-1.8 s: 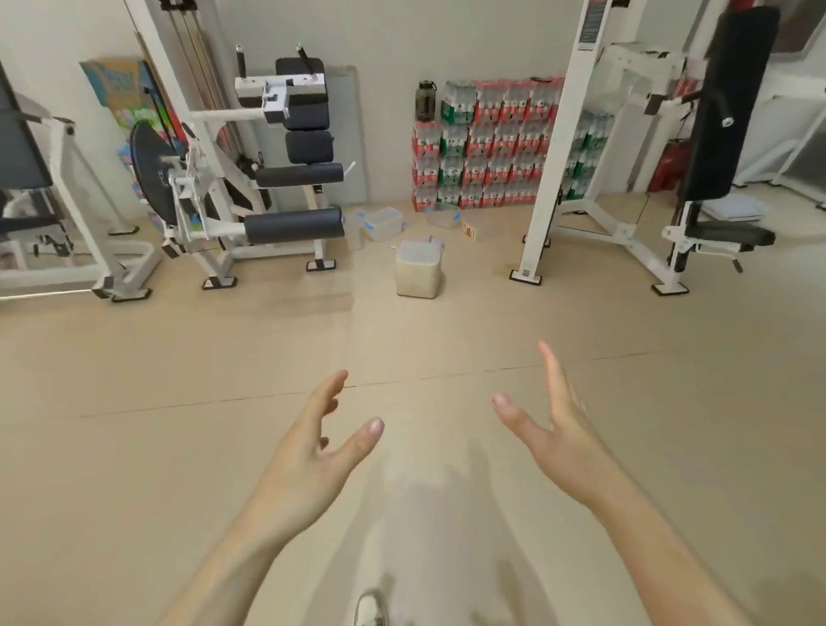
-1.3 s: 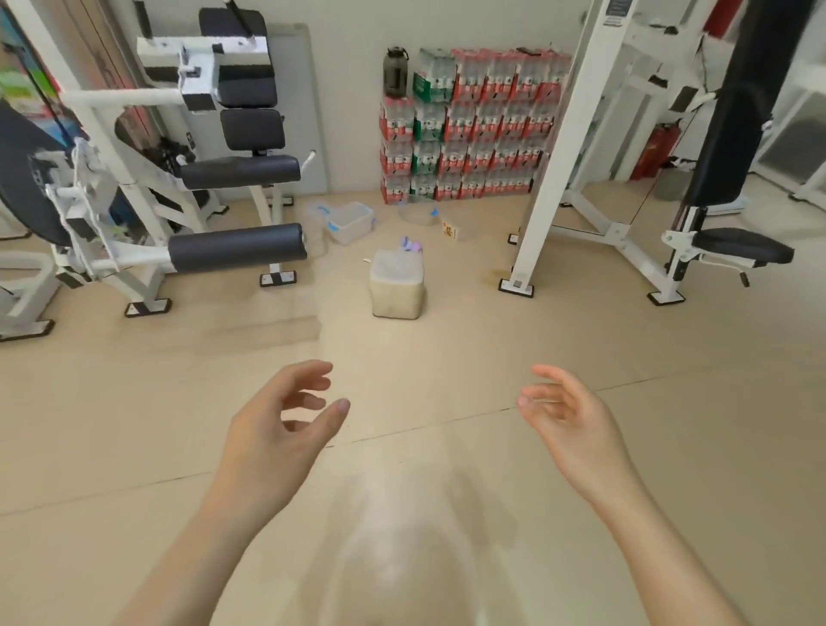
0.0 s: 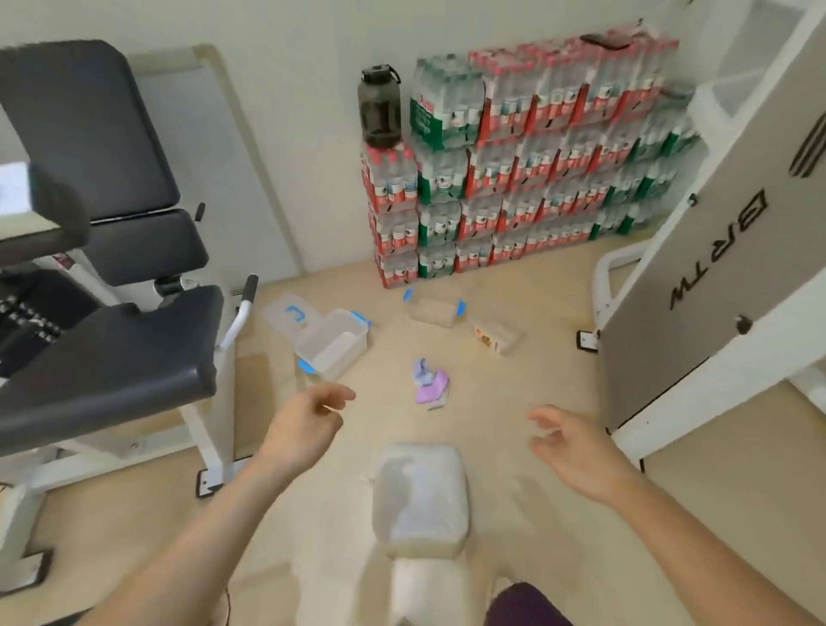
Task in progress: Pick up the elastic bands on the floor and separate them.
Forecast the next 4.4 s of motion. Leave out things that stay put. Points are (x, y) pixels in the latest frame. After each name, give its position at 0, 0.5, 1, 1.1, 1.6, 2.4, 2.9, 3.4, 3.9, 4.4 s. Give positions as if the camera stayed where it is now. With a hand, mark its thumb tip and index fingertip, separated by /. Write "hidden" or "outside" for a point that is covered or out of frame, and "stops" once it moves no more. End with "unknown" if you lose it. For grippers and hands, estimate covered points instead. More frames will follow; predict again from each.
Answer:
white elastic band: (436, 404) (436, 404) (436, 404) (436, 404) (431, 403) (419, 279) (429, 292) (407, 298) (388, 292) (398, 305)
lavender-blue elastic band: (422, 372) (422, 372) (422, 372) (422, 372) (423, 379) (404, 281) (430, 322) (403, 326) (400, 278) (413, 328)
pink elastic band: (434, 388) (434, 388) (434, 388) (434, 388) (428, 396) (433, 292) (446, 303) (433, 297) (469, 304) (474, 351)
left hand: (329, 418)/(356, 397) (409, 300)/(415, 311) (396, 330)/(402, 330) (399, 341)/(404, 341) (416, 367)/(417, 368) (392, 275)/(391, 285) (406, 294)/(412, 280) (424, 276)/(426, 278) (398, 274)/(395, 280) (408, 294)/(405, 296)
right hand: (528, 438)/(522, 416) (474, 295)/(471, 304) (442, 326)/(443, 330) (437, 339)/(441, 343) (433, 377)/(432, 377) (448, 280)/(447, 277) (433, 272)/(440, 282) (438, 267)/(442, 279) (466, 286)/(453, 289) (474, 319)/(479, 317)

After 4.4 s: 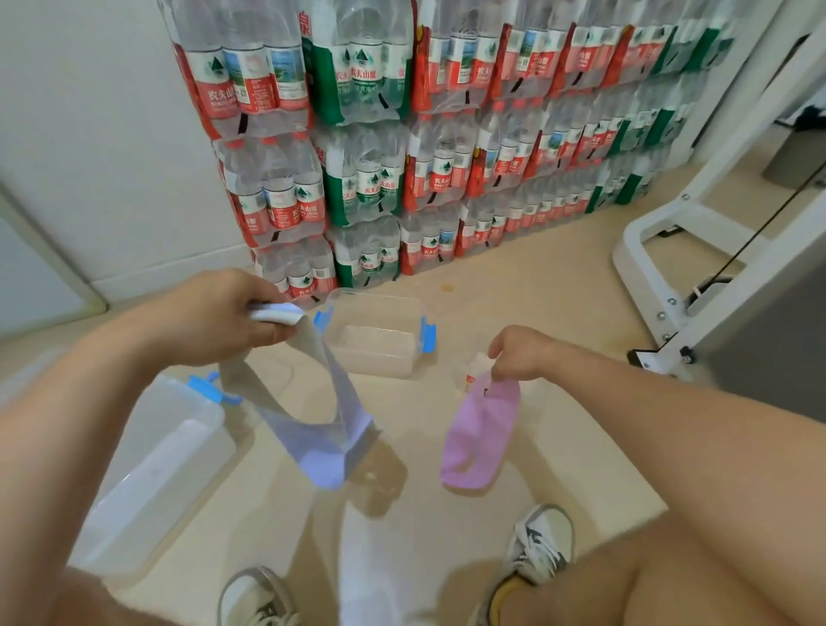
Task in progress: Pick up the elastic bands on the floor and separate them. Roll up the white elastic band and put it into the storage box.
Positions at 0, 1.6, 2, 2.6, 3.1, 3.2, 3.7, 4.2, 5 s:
white elastic band: (245, 377) (67, 519) (185, 575) (176, 591) (177, 599) (180, 598) (155, 528) outside outside
lavender-blue elastic band: (325, 432) (340, 368) (331, 435) (352, 456) stops
pink elastic band: (480, 432) (427, 471) stops
left hand: (292, 324)/(280, 332) (105, 466)/(56, 500) (120, 577)/(142, 568) (175, 439)/(198, 435) (170, 589)/(179, 538) (180, 601)/(170, 542) (164, 535)/(163, 515) outside outside
right hand: (494, 370)/(500, 360) (315, 319)/(325, 328) (338, 416)/(336, 422) (267, 435)/(256, 414) (181, 549)/(193, 504) (178, 568)/(191, 519) (179, 508)/(168, 504) (21, 386)/outside (5, 335)/outside

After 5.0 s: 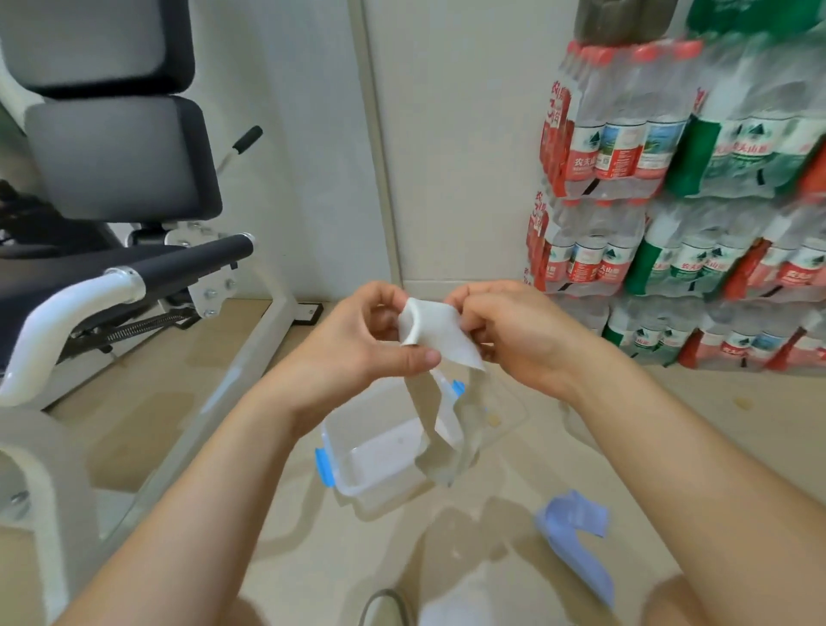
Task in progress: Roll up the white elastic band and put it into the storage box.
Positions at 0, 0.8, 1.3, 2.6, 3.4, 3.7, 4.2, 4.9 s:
white elastic band: (439, 368) (391, 393) (421, 382) (409, 361) (404, 373) (392, 403) (407, 405) (401, 413)
left hand: (439, 364)/(418, 317) (420, 321)/(412, 319) (427, 422)/(447, 405) (403, 293)/(406, 290) (404, 304)/(406, 297) (402, 310)/(413, 309) (413, 310)/(420, 301) (397, 329)/(398, 317)
right hand: (465, 329)/(446, 324) (409, 323)/(402, 312) (468, 253)/(463, 251) (430, 306)/(418, 298) (426, 307)/(421, 302) (425, 312)/(410, 300) (433, 314)/(423, 303) (418, 320)/(412, 299)

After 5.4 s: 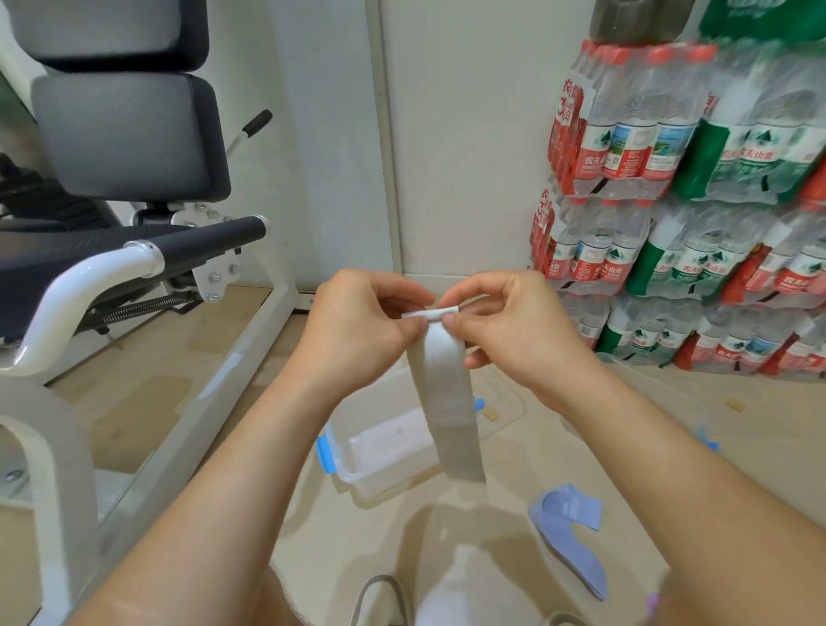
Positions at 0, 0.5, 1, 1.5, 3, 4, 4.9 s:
white elastic band: (445, 387) (434, 384) (454, 391) (453, 377) (466, 373) (458, 344) (454, 359)
left hand: (423, 321)/(437, 302) (416, 325)/(432, 318) (444, 315)/(441, 308) (449, 301)/(433, 318) (469, 379)/(478, 309) (449, 289)/(447, 285) (457, 367)/(464, 308)
right hand: (446, 316)/(438, 311) (439, 334)/(439, 317) (439, 321)/(439, 311) (452, 310)/(447, 314) (464, 317)/(461, 274) (453, 290)/(464, 278) (458, 317)/(453, 286)

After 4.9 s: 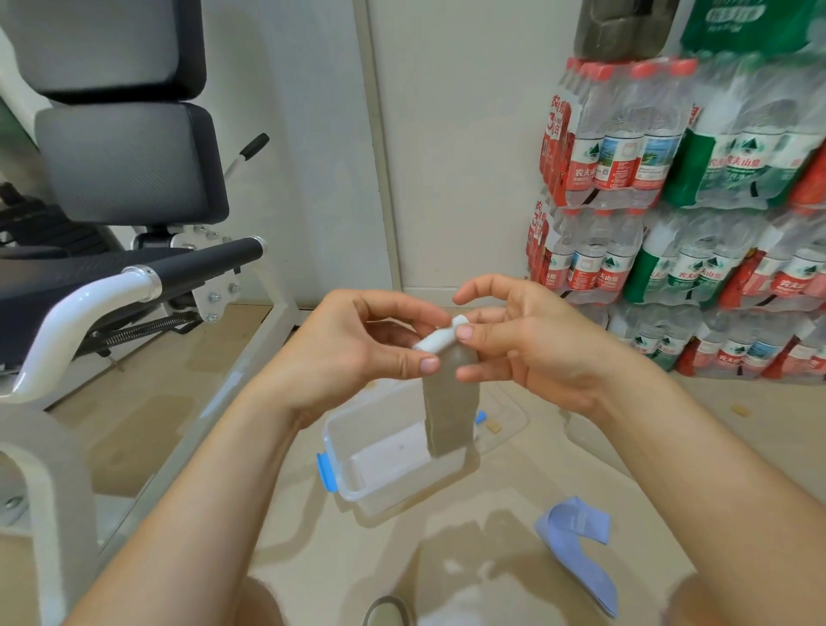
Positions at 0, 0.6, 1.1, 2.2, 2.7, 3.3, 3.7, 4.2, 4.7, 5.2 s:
left hand: (450, 382)/(456, 324) (428, 417)/(450, 337) (435, 399)/(469, 308) (441, 404)/(462, 324) (426, 409)/(445, 340) (440, 403)/(463, 325) (440, 419)/(463, 340) (440, 404)/(469, 320) (424, 404)/(447, 320) (434, 411)/(464, 322)
right hand: (451, 332)/(446, 301) (441, 345)/(413, 334) (426, 341)/(428, 312) (442, 343)/(458, 303) (437, 348)/(448, 315) (438, 343)/(457, 304) (431, 342)/(440, 313) (441, 339)/(462, 301) (436, 344)/(431, 308) (421, 344)/(447, 314)

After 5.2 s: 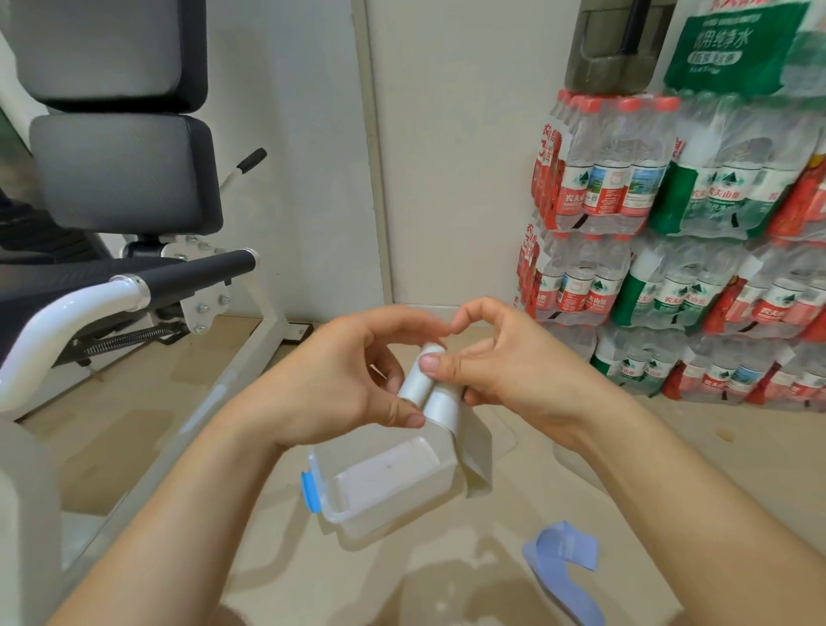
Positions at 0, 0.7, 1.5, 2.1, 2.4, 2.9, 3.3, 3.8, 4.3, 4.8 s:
white elastic band: (439, 398) (438, 403) (438, 396) (419, 377) (409, 390) (439, 359) (449, 356) (427, 357) (429, 380) (433, 361)
left hand: (425, 431)/(457, 341) (417, 447)/(439, 351) (427, 421)/(458, 334) (440, 409)/(450, 329) (431, 419)/(451, 346) (467, 385)/(459, 310) (464, 381)/(456, 305) (422, 377)/(431, 311) (399, 423)/(417, 341) (437, 378)/(439, 308)
right hand: (414, 362)/(440, 332) (425, 379)/(413, 390) (415, 357)/(454, 334) (421, 344)/(433, 325) (397, 356)/(424, 338) (443, 350)/(458, 314) (450, 338)/(470, 307) (441, 310)/(406, 318) (426, 343)/(415, 340) (436, 322)/(458, 310)

